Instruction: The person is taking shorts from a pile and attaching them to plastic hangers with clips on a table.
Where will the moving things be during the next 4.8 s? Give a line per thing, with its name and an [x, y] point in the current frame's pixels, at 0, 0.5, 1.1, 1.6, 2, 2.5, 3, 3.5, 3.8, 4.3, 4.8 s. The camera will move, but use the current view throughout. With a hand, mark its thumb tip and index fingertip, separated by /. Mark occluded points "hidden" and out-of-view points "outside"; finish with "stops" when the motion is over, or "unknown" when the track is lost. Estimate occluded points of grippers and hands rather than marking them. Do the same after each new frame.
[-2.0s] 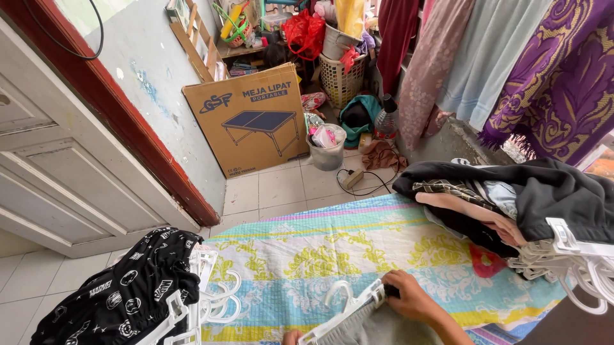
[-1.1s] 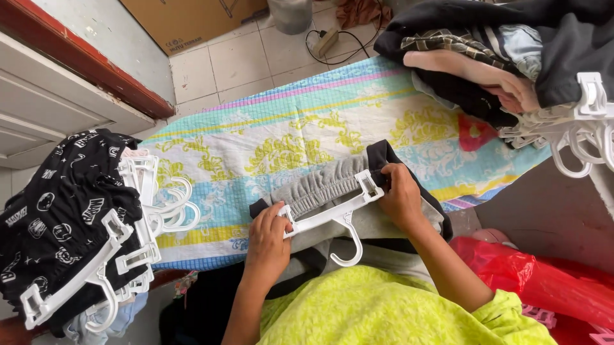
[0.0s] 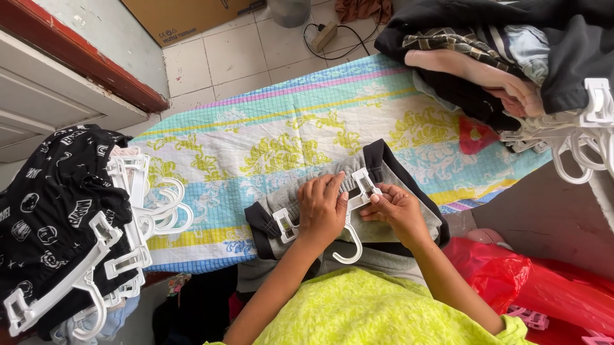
grey shorts with black trim: [363, 222] [363, 223] [361, 224] [358, 225] [365, 212] [364, 210] [371, 202] [371, 196] [373, 196] [377, 198] [359, 211]
white plastic clip hanger: [345, 207] [348, 206] [348, 210] [348, 209] [372, 178] [371, 179] [370, 177] [370, 173] [369, 170] [367, 172] [356, 188]
left hand: [345, 192]/[342, 173] [345, 192]/[348, 175] [347, 195]/[348, 182] [327, 199]/[329, 182] [319, 213]/[313, 196] [320, 215]/[315, 200] [331, 234]/[313, 219] [334, 230]/[326, 220] [336, 225]/[327, 222] [326, 225]/[324, 220] [308, 239]/[317, 231]
right hand: [375, 196]/[372, 190] [376, 195]/[373, 202] [375, 198]/[375, 207] [387, 186]/[383, 192] [395, 138]/[391, 144] [369, 207]/[369, 220] [351, 212]/[351, 224] [349, 210]/[354, 225] [351, 209]/[355, 224] [354, 210]/[364, 203] [385, 169]/[374, 151]

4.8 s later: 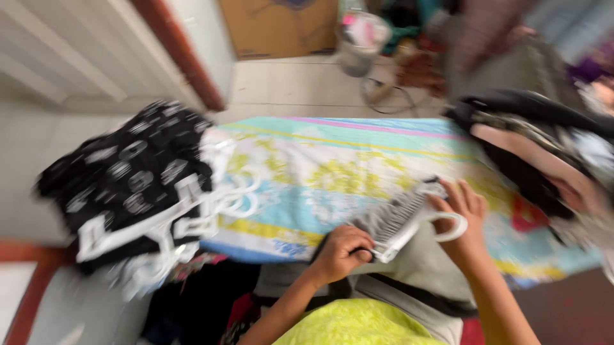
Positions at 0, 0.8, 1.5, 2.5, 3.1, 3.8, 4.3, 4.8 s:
grey shorts with black trim: [408, 247] [156, 327] [136, 229] [115, 265] [70, 214] [78, 259] stops
white plastic clip hanger: [413, 225] [184, 194] [205, 177] [160, 137] [160, 196] [150, 209] stops
dark polka-dot garment: hidden [250, 338] [250, 338] [250, 338] [250, 338] [250, 338] [250, 338] outside
left hand: [371, 254]/[372, 252] [208, 291]/[233, 272] [192, 310]/[165, 298] outside [54, 255]/[48, 232] [236, 335]/[222, 334] [264, 330]/[246, 323] [193, 332]/[188, 340]
right hand: [435, 218]/[430, 198] [222, 174]/[231, 168] [211, 201]/[213, 208] [185, 142]/[185, 161] [161, 211]/[162, 226] [191, 231]/[199, 237] [239, 279]/[242, 276] [243, 270]/[243, 271]

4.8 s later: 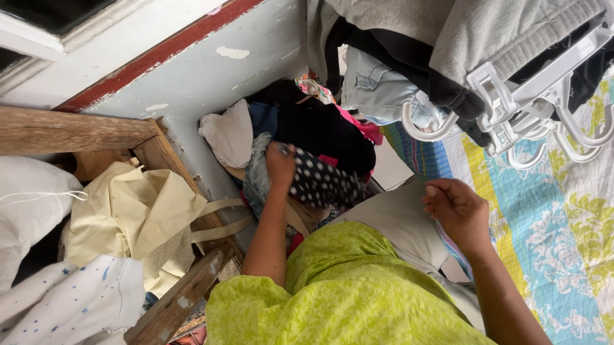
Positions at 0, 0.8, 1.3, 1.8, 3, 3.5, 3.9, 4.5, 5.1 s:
dark polka-dot garment: [321, 179] [287, 117] [287, 117] [287, 117] [287, 117] hidden hidden hidden hidden
bright pink garment: [327, 161] [307, 178] [303, 176] [270, 143] [196, 112] stops
beige buttoned garment: [302, 217] [302, 217] [302, 217] [302, 217] [309, 195] [254, 113] [260, 121] [259, 129] [259, 129]
left hand: [293, 148]/[283, 147] [321, 179]/[324, 160] [280, 167]/[278, 161] [222, 123]/[218, 113] [303, 201]/[295, 197] [231, 144]/[208, 135] [241, 141]/[201, 124] [303, 166]/[302, 154] [301, 155]/[303, 156]
right hand: [430, 189]/[427, 188] [436, 185]/[432, 182] [437, 185]/[433, 182] [438, 183]/[435, 180] [436, 181]/[433, 181] [436, 181]/[433, 181] [438, 182]/[435, 182] [442, 184]/[440, 184] [442, 187]/[439, 186]

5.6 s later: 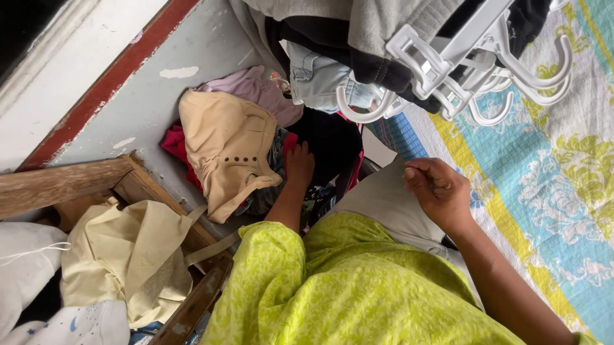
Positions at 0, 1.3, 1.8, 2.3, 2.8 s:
navy blue shorts: [328, 146] [214, 173] outside outside outside
left hand: [304, 169]/[307, 160] [205, 160]/[204, 155] [439, 232]/[443, 221] [530, 197]/[525, 205] [522, 177]/[507, 157]
right hand: [409, 168]/[407, 166] [403, 192]/[403, 181] outside/[592, 337] outside outside

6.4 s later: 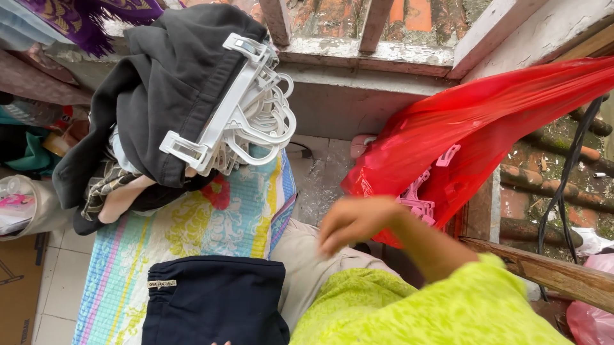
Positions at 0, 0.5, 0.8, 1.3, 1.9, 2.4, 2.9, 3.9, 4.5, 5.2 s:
navy blue shorts: [216, 302] [216, 302] [216, 302] [216, 302] [216, 302] [216, 302] [216, 302] [244, 320] [244, 324] [235, 332]
cream plastic clip hanger: hidden hidden [487, 121] [380, 196] outside [139, 342] [133, 338] outside outside [152, 325]
right hand: [323, 250]/[318, 255] [446, 146]/[459, 145] [476, 136]/[494, 128] [451, 172]/[442, 137] [183, 298]/[174, 276] [159, 292]/[154, 269] [153, 294]/[152, 270] [228, 261]/[231, 239] [198, 291]/[178, 270] outside

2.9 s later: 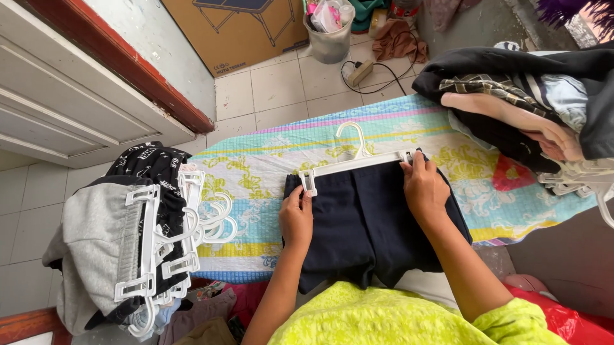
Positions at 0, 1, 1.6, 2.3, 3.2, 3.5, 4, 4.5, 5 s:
navy blue shorts: [369, 222] [374, 239] stops
cream plastic clip hanger: [361, 162] [355, 171] [355, 171] [362, 169] [358, 176] [354, 174] [349, 169] [340, 156] [350, 172]
left hand: [305, 193]/[299, 189] [293, 241]/[283, 241] [298, 208]/[288, 207] [300, 210]/[290, 206] [298, 218]/[296, 210] stops
right hand: [400, 162]/[419, 154] [441, 211]/[457, 205] [405, 195]/[424, 174] [307, 188]/[306, 174] [303, 200]/[309, 195] [298, 203]/[306, 199] [295, 204]/[305, 199] [292, 206]/[301, 201] [293, 206]/[300, 201]

